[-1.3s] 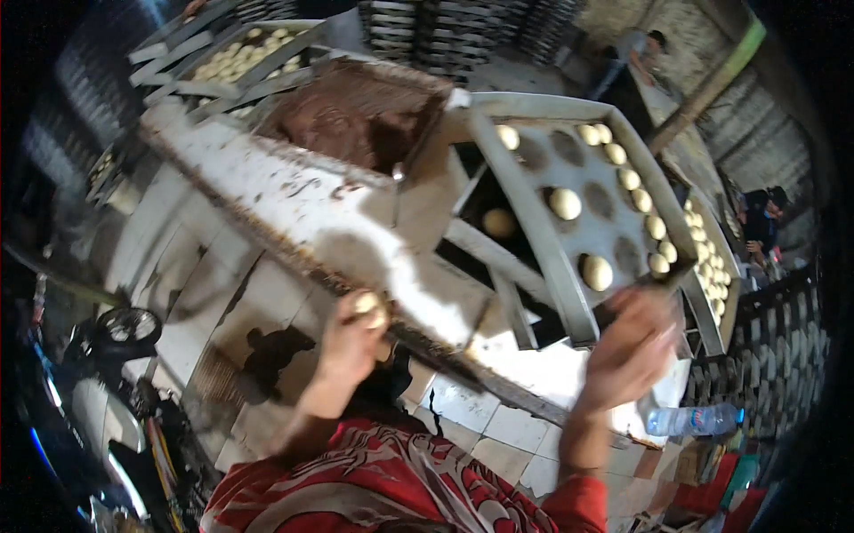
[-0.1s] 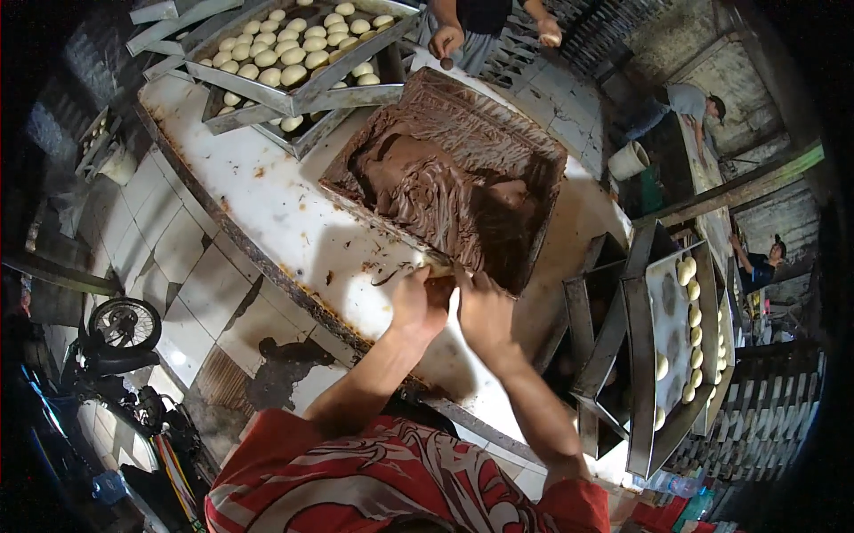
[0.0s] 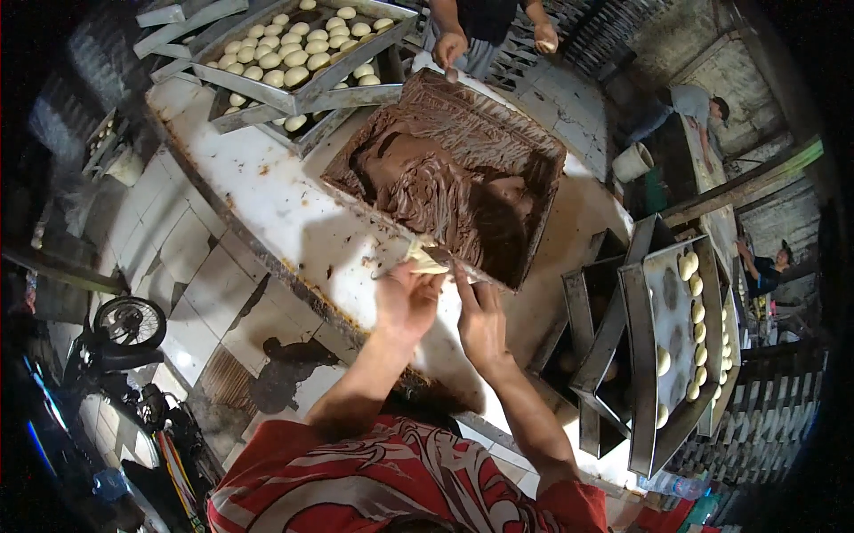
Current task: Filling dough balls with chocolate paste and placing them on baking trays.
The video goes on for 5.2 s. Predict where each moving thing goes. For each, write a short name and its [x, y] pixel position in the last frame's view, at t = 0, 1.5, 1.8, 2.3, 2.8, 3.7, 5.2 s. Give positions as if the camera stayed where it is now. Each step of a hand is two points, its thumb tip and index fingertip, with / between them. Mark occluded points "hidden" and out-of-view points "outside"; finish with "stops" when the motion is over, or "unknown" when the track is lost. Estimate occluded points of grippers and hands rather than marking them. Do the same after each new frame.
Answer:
metal spoon: [444, 260] hidden hidden [519, 306] [519, 306] [468, 220] [503, 285]
dough ball: [424, 257] hidden hidden hidden [661, 307] stops
dough ball: [654, 315] [654, 315] [654, 315] [587, 337] [505, 357] [480, 329] [453, 437]
left hand: [415, 261]/[428, 247] [612, 460]/[623, 452] [628, 509]/[642, 493] [626, 297]/[635, 279] [504, 372]/[520, 348] [473, 353]/[478, 322] [455, 439]/[463, 415]
right hand: [472, 305]/[463, 270] [624, 462]/[623, 458] [598, 460]/[601, 459] [611, 475]/[613, 467] [690, 297]/[680, 299] [487, 238]/[486, 232] [476, 471]/[479, 462]

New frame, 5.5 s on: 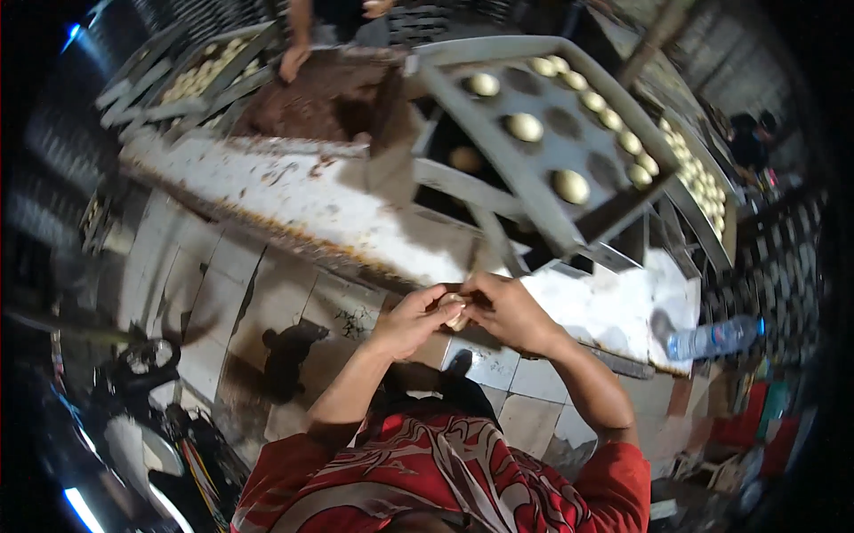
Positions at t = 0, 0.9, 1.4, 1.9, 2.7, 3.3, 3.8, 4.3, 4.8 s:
metal spoon: [361, 153] [361, 153] [361, 153] [361, 153] [315, 126] [295, 143] [349, 157] [349, 157] hidden
dough ball: [454, 310] [629, 263] [711, 235] [601, 165] stops
dough ball: [639, 175] [639, 175] [643, 145] [352, 250] [298, 173] [277, 148] [283, 228] [402, 294] [593, 303]
left hand: [459, 308]/[469, 293] [655, 192]/[653, 182] [646, 135]/[650, 131] [358, 254]/[355, 236] [275, 171]/[293, 167] [247, 145]/[268, 136] [264, 224]/[268, 204] [385, 300]/[396, 275] [612, 312]/[610, 296]
right hand: [469, 307]/[472, 290] [623, 299]/[620, 300] [721, 226]/[716, 220] [668, 301]/[655, 286] [330, 128]/[331, 129] [330, 156]/[318, 144] [335, 196]/[332, 188] [410, 317]/[405, 293] [606, 346]/[611, 334]

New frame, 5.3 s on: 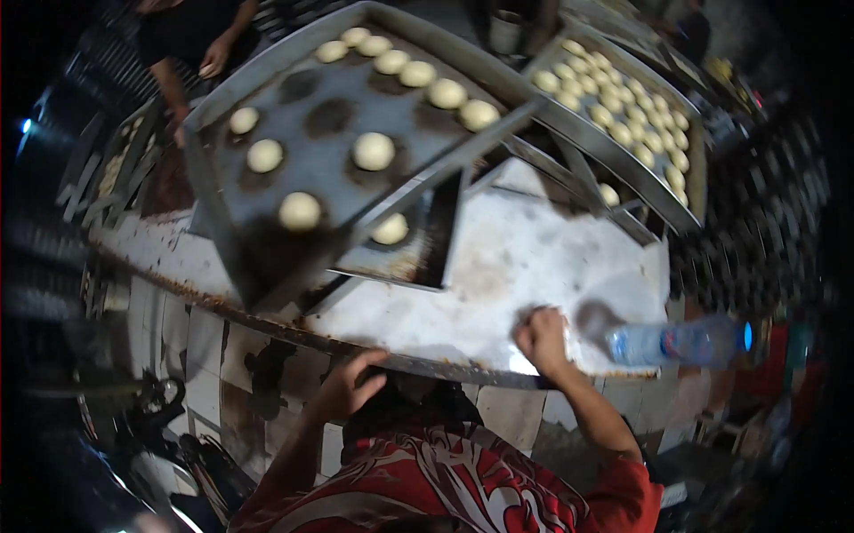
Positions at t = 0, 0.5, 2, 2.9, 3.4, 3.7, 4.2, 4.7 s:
metal spoon: hidden hidden [193, 218] [210, 203] [211, 210] stops
dough ball: [331, 51] [344, 38] [208, 258] [129, 232] [177, 311] [198, 341] [349, 346] [499, 311]
left hand: [384, 383]/[387, 355] [329, 49]/[344, 37] [198, 260]/[209, 255] [117, 246]/[122, 227] [176, 312]/[173, 285] [198, 343]/[194, 306] [348, 357]/[362, 329] [494, 327]/[505, 295]
right hand: [523, 332]/[527, 323] [463, 373]/[464, 356] [204, 226]/[204, 222] [225, 224]/[219, 205] [155, 293]/[161, 288] [181, 319]/[180, 306] [354, 369]/[353, 355] [536, 311]/[536, 295]

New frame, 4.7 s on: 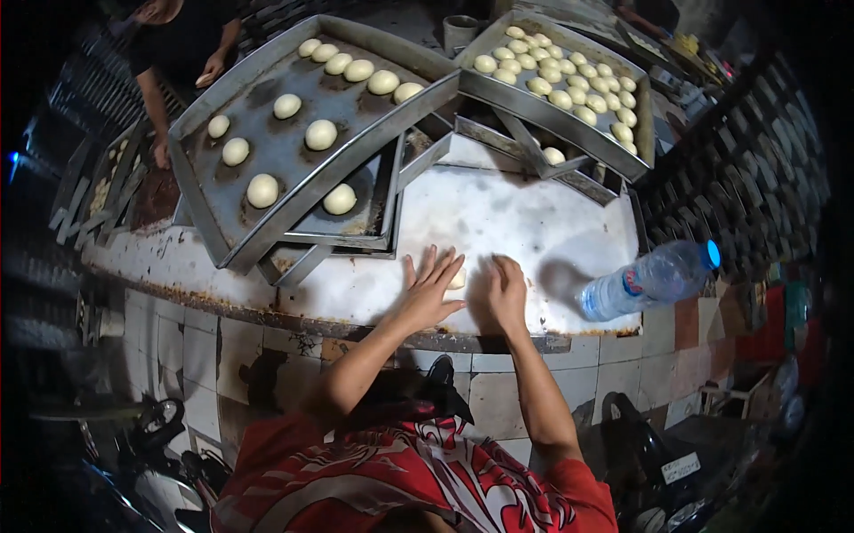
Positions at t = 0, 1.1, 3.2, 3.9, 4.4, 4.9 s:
metal spoon: [190, 216] [190, 216] [148, 216] [191, 216] [191, 216] hidden
dough ball: [455, 278] [196, 42] [259, 88] stops
dough ball: [310, 48] [310, 48] [191, 255] [190, 291] [228, 336] [335, 297]
left hand: [453, 295]/[457, 261] [132, 253]/[141, 237] [146, 257]/[152, 248] [152, 298]/[158, 279] [194, 346]/[198, 332] [319, 309]/[318, 297]
right hand: [492, 274]/[491, 259] [242, 14]/[258, 10] [157, 217]/[160, 216] [182, 259]/[184, 257] [203, 364]/[191, 354] [339, 355]/[320, 333]

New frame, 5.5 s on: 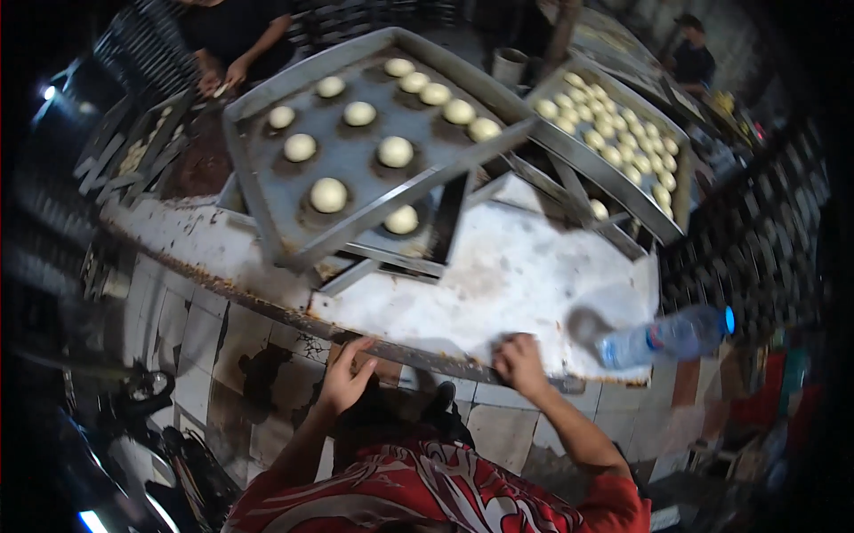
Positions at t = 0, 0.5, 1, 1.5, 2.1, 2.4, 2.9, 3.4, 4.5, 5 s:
metal spoon: hidden hidden hidden hidden hidden hidden [217, 210] [208, 188] [198, 208] [198, 208]
dough ball: hidden hidden [490, 90] [463, 116] stops
dough ball: [459, 112] [469, 115] [542, 91] [107, 328] [388, 393] [287, 347] [256, 275] [209, 237] [247, 321] [329, 369]
left hand: [379, 364]/[375, 341] [416, 97]/[439, 86] [503, 72]/[508, 67] [93, 263]/[78, 258] [363, 369]/[367, 353] [265, 349]/[270, 336] [227, 268]/[229, 261] [173, 222]/[184, 221] [208, 313]/[219, 294] [300, 371]/[315, 360]
right hand: [496, 345]/[499, 340] [478, 344]/[489, 333] [529, 82]/[535, 78] [546, 117]/[543, 110] [376, 409]/[389, 399] [273, 384]/[271, 371] [228, 217]/[227, 214] [215, 185]/[218, 184] [197, 301]/[206, 297] [300, 370]/[299, 361]

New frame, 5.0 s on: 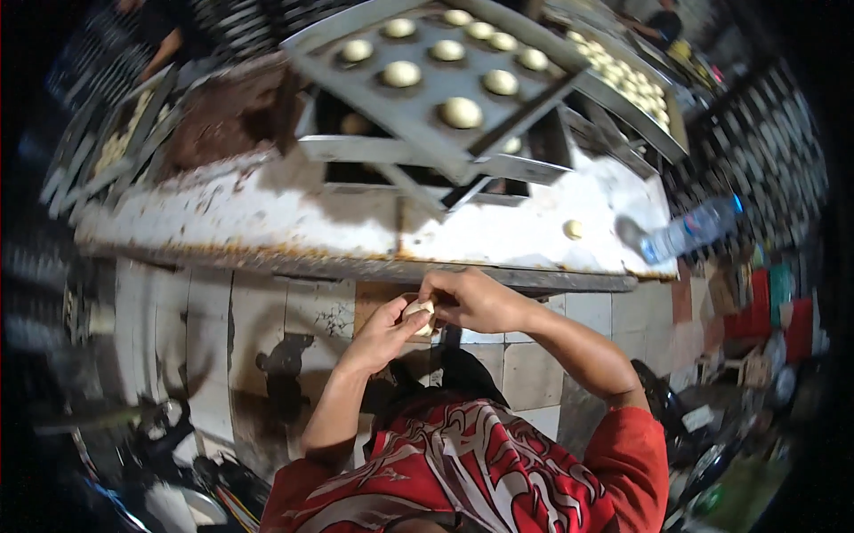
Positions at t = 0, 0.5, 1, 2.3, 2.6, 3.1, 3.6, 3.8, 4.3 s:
metal spoon: [237, 159] [237, 159] [237, 159] [237, 159] [237, 159] [237, 159] [179, 150] [181, 143] [209, 147]
dough ball: [420, 316] [507, 244] hidden [477, 33] stops
dough ball: [503, 41] [503, 41] [503, 41] [521, 247] [452, 332] [286, 292] [229, 201] [195, 198] [150, 182]
left hand: [425, 312]/[431, 298] [539, 252]/[536, 220] [518, 63]/[516, 54] [530, 268]/[513, 229] [455, 303]/[446, 299] [304, 297]/[302, 281] [243, 216]/[239, 200] [197, 204]/[212, 202] [147, 202]/[155, 181]
right hand: [435, 306]/[433, 296] [537, 239]/[534, 231] [509, 253]/[512, 249] [685, 163]/[663, 146] [529, 324]/[524, 320] [303, 262]/[298, 260] [224, 156]/[224, 154] [216, 153]/[219, 152] [265, 171]/[255, 160]

